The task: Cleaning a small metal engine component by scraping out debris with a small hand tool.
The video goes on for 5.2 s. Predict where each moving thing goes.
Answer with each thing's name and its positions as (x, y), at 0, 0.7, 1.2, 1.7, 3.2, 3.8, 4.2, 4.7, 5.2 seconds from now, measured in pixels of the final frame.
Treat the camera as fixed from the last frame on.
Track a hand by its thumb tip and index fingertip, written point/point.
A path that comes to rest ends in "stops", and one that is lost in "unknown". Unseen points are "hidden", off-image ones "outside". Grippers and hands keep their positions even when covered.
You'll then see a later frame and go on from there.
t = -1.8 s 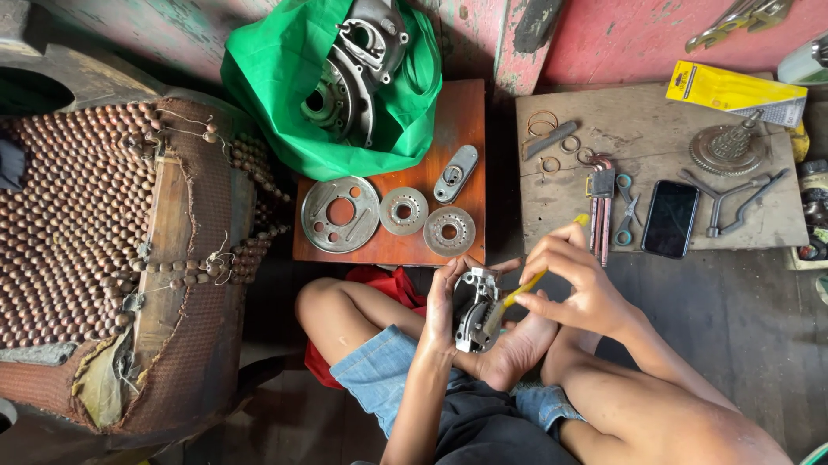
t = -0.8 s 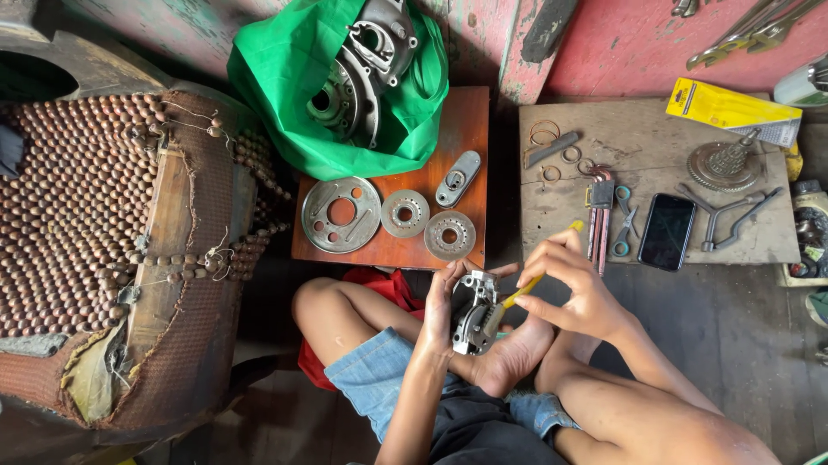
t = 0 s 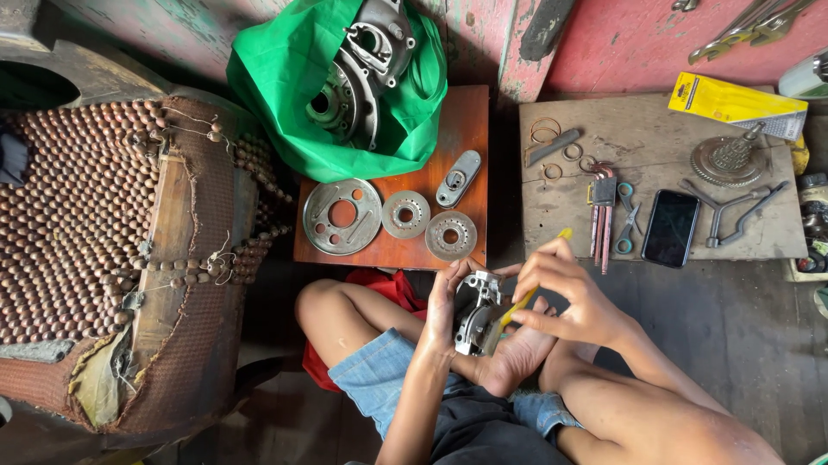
yellow-handled wire brush: (523, 298) (517, 310) (520, 288) (512, 305) (514, 293) (502, 282) (493, 297) (495, 288) (493, 300)
left hand: (457, 262)/(483, 278) (459, 264)/(489, 279) (459, 257)/(494, 276) (455, 265)/(485, 279) (452, 262)/(481, 276) (441, 263)/(468, 274) stops
right hand: (510, 311)/(516, 302) (505, 320)/(512, 311) (509, 306)/(514, 296) (502, 317)/(505, 306) (501, 309)/(506, 300) (489, 303)/(494, 292) (481, 311)/(486, 303) (484, 303)/(486, 293) (481, 313)/(486, 304)

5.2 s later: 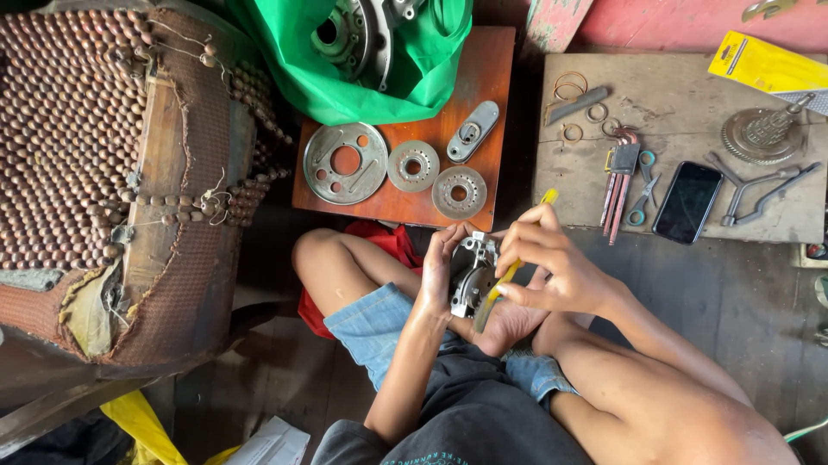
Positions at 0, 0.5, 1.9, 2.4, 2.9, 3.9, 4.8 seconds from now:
yellow-handled wire brush: (511, 269) (523, 245) (519, 269) (524, 256) stops
right hand: (497, 281)/(503, 272) (504, 268)/(509, 258) (506, 281)/(509, 272) (510, 271)/(513, 264) stops

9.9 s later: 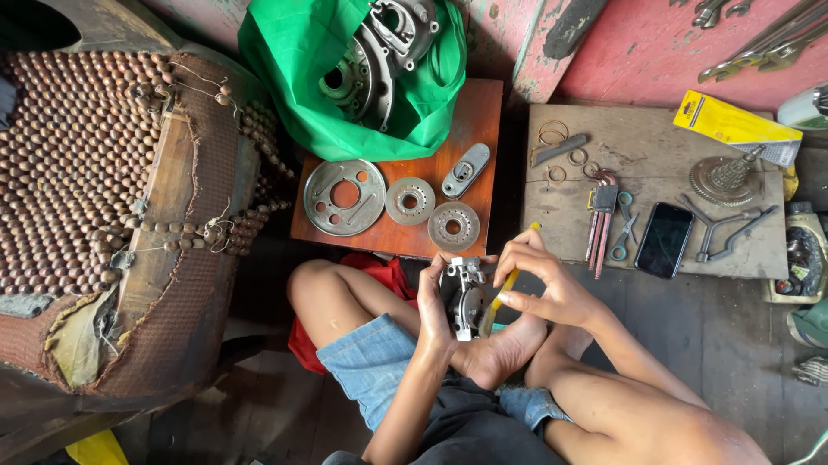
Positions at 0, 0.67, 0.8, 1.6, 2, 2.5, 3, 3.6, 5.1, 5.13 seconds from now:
yellow-handled wire brush: (507, 287) (499, 297) (497, 301) (502, 295) (507, 293) (503, 288) (505, 281) (500, 286) stops
right hand: (498, 295)/(497, 289) (490, 305)/(489, 298) (488, 313)/(487, 304) (492, 305)/(494, 297) (494, 305)/(499, 297) (493, 294)/(497, 290) (499, 286)/(501, 282) stops

